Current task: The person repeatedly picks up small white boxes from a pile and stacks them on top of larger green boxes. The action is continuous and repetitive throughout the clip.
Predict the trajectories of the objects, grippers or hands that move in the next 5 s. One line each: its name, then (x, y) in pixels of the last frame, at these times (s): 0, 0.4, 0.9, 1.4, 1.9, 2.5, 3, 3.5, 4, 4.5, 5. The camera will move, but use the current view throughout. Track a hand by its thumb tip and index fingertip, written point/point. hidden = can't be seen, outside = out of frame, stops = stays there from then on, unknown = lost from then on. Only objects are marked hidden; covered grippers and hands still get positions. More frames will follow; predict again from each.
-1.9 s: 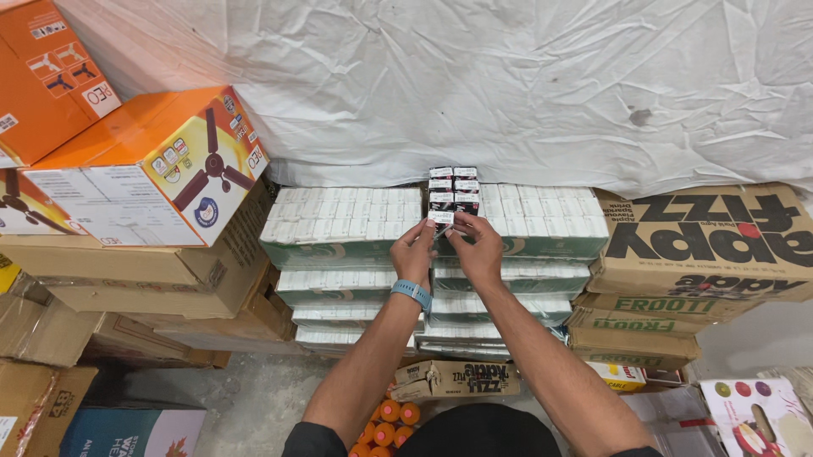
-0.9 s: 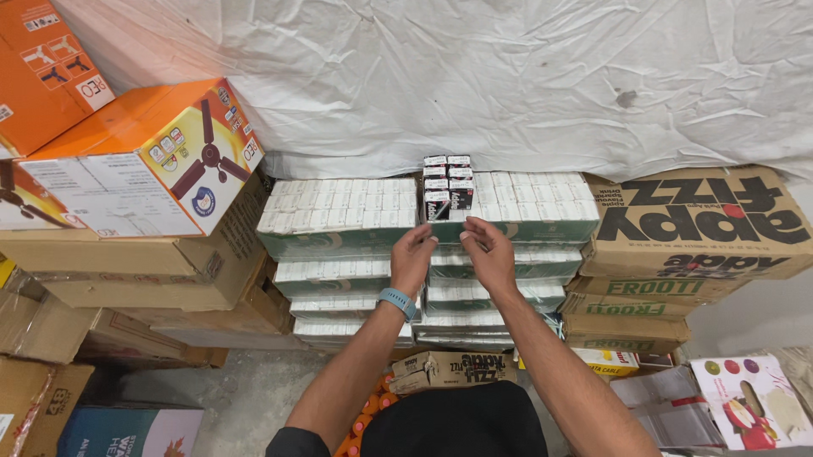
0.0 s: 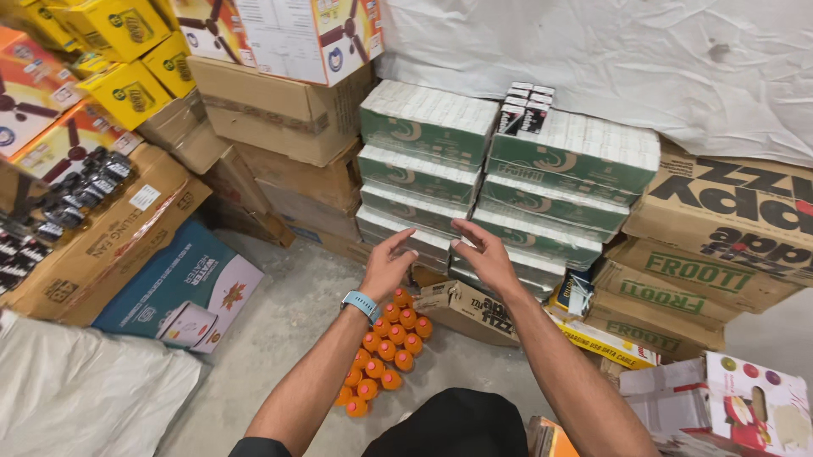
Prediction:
small black and white drink carton: hidden hidden hidden hidden outside outside outside outside outside outside (88, 259)
left hand: (416, 255)/(416, 229) (302, 296)/(300, 267) (116, 358)/(115, 327) outside outside outside outside outside outside outside (73, 269)/(92, 258)
right hand: (452, 245)/(454, 219) (347, 271)/(344, 246) (160, 329)/(153, 304) (40, 345)/(32, 321) outside outside outside outside outside outside/(12, 202) (90, 271)/(108, 245)

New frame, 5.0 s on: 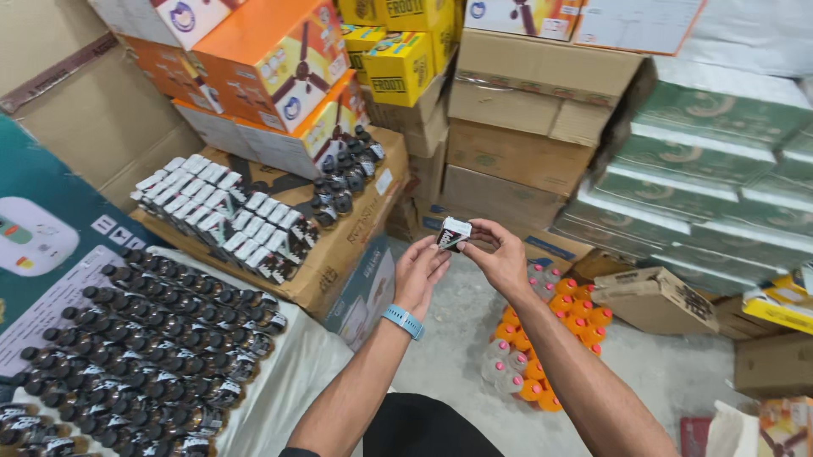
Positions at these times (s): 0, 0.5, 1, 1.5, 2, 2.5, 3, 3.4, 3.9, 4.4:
small black and white drink carton: (452, 235) (643, 307) (793, 310) outside outside outside outside outside stops
left hand: (438, 246)/(437, 236) (626, 307)/(616, 300) (767, 306)/(752, 300) outside outside outside outside outside outside outside
right hand: (460, 247)/(471, 220) (652, 325)/(671, 297) (806, 327)/outside outside outside outside outside outside outside outside

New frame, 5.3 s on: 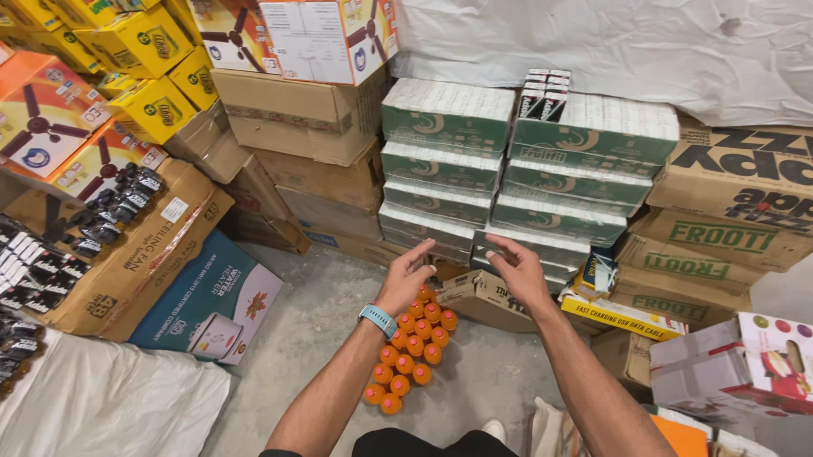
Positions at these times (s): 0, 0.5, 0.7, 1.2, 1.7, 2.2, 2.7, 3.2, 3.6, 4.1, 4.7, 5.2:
small black and white drink carton: hidden hidden hidden hidden hidden outside outside outside outside outside (79, 271) (187, 350)
left hand: (432, 270)/(433, 240) (303, 321)/(312, 288) (267, 340)/(275, 303) (209, 390)/(211, 350) (95, 385)/(93, 350) outside outside outside outside outside (3, 277)/(57, 269) (133, 348)/(182, 341)
right hand: (487, 254)/(487, 234) (349, 319)/(354, 297) (309, 336)/(312, 311) (253, 367)/(251, 340) (140, 349)/(136, 324) (39, 338)/(35, 315) (5, 294)/(1, 278) outside outside outside (70, 281)/(81, 261) (180, 369)/(193, 345)

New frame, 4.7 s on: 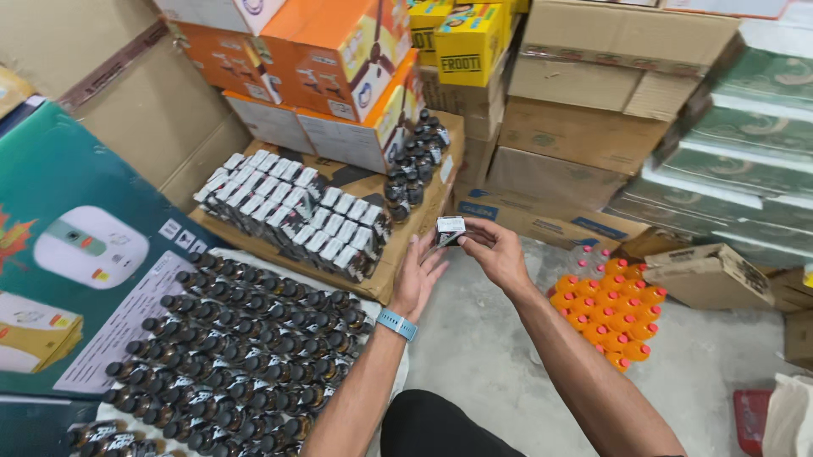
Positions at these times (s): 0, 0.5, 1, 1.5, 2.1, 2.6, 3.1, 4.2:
small black and white drink carton: (450, 231) (678, 323) outside outside outside outside outside outside
left hand: (412, 235)/(432, 228) (635, 320)/(649, 312) outside outside outside outside outside outside
right hand: (458, 241)/(461, 219) (696, 345)/(705, 317) outside outside outside outside outside outside

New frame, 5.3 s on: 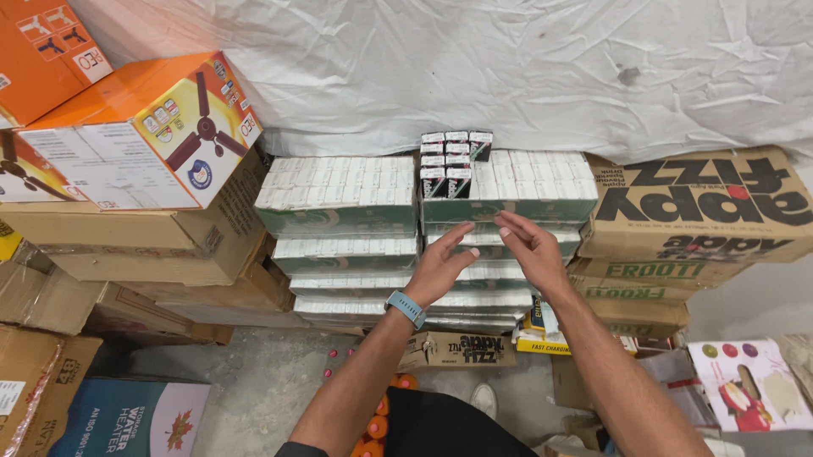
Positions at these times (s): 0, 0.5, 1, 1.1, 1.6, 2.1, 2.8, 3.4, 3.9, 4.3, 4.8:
left hand: (478, 252)/(474, 224) (429, 359)/(437, 309) outside/(413, 406) outside/(407, 441) outside outside outside outside outside outside outside
right hand: (503, 233)/(500, 212) (472, 328)/(478, 293) (481, 454)/(488, 401) outside/(488, 429) outside outside outside outside outside outside outside

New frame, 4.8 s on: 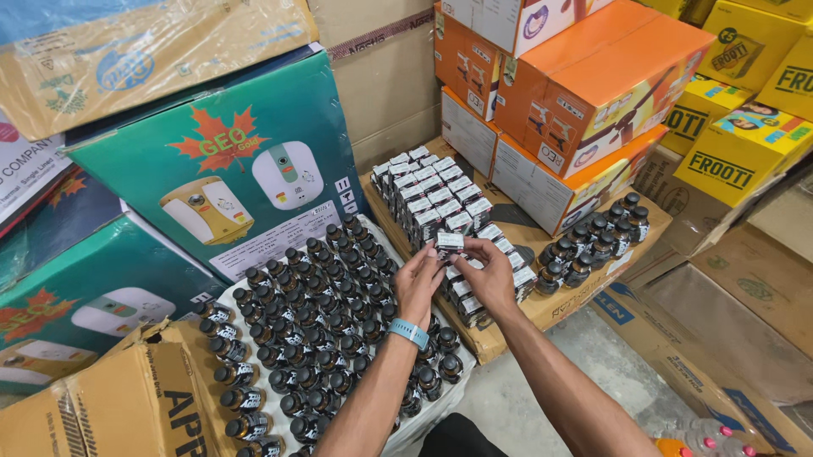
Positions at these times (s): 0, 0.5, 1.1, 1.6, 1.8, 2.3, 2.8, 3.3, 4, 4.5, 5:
small black and white drink carton: (448, 246) (568, 297) outside outside outside outside outside outside outside outside outside
left hand: (434, 251)/(432, 240) (561, 310)/(550, 291) outside outside outside outside outside outside outside outside outside
right hand: (452, 258)/(461, 241) (580, 318)/(592, 307) outside outside outside outside outside outside outside outside outside

